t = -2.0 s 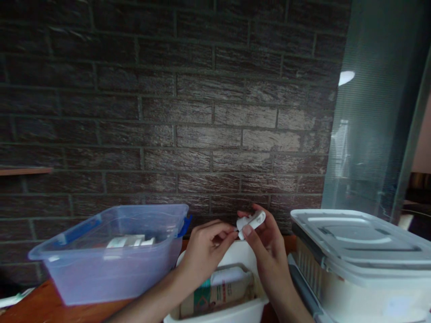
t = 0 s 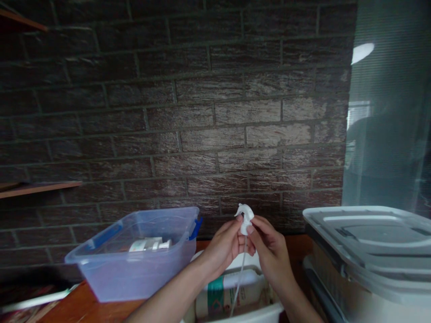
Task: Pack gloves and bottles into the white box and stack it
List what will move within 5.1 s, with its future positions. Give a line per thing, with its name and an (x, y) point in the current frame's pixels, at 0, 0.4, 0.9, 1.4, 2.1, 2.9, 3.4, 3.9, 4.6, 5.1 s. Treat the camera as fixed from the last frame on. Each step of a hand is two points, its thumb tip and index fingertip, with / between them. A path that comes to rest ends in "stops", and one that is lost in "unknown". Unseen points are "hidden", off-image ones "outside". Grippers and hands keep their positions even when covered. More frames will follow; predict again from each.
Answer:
white spray trigger head with tube: (246, 221) (245, 223) (247, 218) (254, 231) (257, 238) (247, 246) (240, 264) (240, 264) (240, 262) (228, 272)
left hand: (241, 215)/(251, 225) (241, 213)/(249, 223) (243, 219)/(253, 227) (262, 243)/(257, 237) (228, 271)/(230, 277) (213, 293)/(219, 291) (209, 302)/(216, 291) (215, 293)/(222, 294) (224, 269)/(217, 275) (209, 241)/(205, 255)
right hand: (250, 228)/(246, 219) (248, 232)/(245, 218) (263, 223)/(260, 217) (258, 226)/(254, 217) (260, 238)/(257, 231) (252, 245)/(250, 243) (258, 260)/(255, 263) (255, 265)/(252, 270) (247, 253)/(249, 255) (244, 242)/(249, 253)

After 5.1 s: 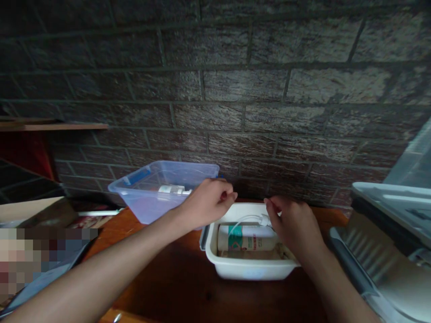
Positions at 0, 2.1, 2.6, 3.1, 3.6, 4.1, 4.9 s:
clear pump bottle with white label: (173, 191) (153, 145) (208, 168) (255, 176) (245, 166) (252, 166) (260, 170)
left hand: (235, 195)/(229, 205) (160, 152)/(167, 143) (221, 158)/(223, 165) (265, 167)/(261, 164) (232, 159)/(241, 148) (247, 165)/(241, 145) (252, 169)/(250, 152)
right hand: (269, 202)/(271, 212) (191, 167)/(195, 163) (217, 161)/(212, 156) (267, 174)/(265, 160) (267, 165)/(255, 147) (268, 163)/(259, 150) (271, 162)/(257, 151)

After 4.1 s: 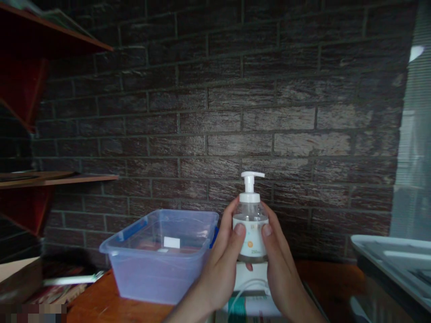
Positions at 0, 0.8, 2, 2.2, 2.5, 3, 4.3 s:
clear pump bottle with white label: (250, 228) (255, 233) (251, 232) (253, 235) (253, 233) (250, 237) (239, 229)
left hand: (246, 226)/(239, 200) (251, 229)/(248, 207) (233, 217)/(239, 204) (254, 235)/(241, 202) (273, 257)/(246, 202) (227, 217)/(238, 200) (220, 211)/(241, 204)
right hand: (265, 222)/(257, 204) (267, 223)/(255, 206) (269, 218)/(256, 203) (273, 217)/(256, 203) (269, 218)/(260, 201) (238, 263)/(251, 204) (247, 253)/(259, 210)

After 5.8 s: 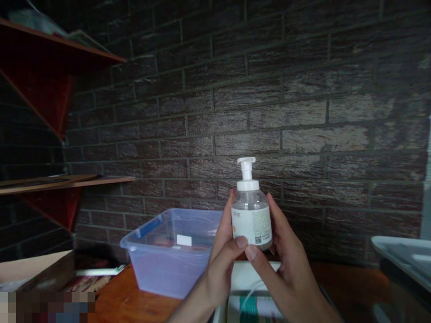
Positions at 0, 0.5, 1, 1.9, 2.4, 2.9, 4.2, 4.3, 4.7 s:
clear pump bottle with white label: (251, 216) (253, 216) (255, 217) (246, 219) (248, 220) (247, 221) (252, 227) stops
right hand: (252, 247)/(269, 200) (265, 245)/(273, 203) (262, 233)/(271, 197) (259, 238)/(263, 201) (251, 243)/(263, 200) (270, 231)/(263, 201) (275, 225)/(265, 200) (271, 228)/(266, 200) (250, 246)/(268, 198)

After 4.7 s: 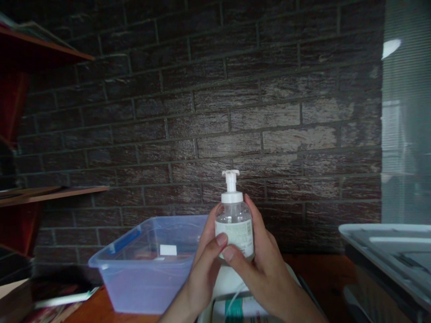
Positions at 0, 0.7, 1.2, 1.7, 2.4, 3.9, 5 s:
clear pump bottle with white label: (234, 230) (232, 228) (225, 228) (228, 225) (225, 226) (229, 224) (230, 226)
left hand: (223, 228)/(225, 205) (231, 231)/(223, 204) (212, 218)/(220, 204) (197, 215)/(222, 199) (224, 223)/(222, 200) (220, 216)/(224, 200) (221, 227)/(226, 201)
right hand: (228, 250)/(246, 199) (236, 243)/(248, 202) (219, 271)/(239, 203) (221, 260)/(243, 199) (220, 259)/(240, 203) (235, 241)/(243, 198) (231, 243)/(244, 197)

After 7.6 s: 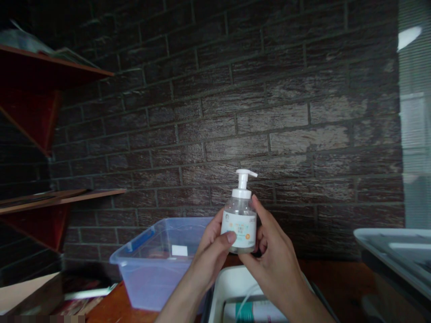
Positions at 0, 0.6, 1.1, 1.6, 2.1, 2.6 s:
left hand: (237, 233)/(241, 206) (233, 239)/(242, 209) (244, 247)/(246, 207) (244, 244)/(245, 207) (246, 243)/(241, 203) (258, 246)/(247, 207)

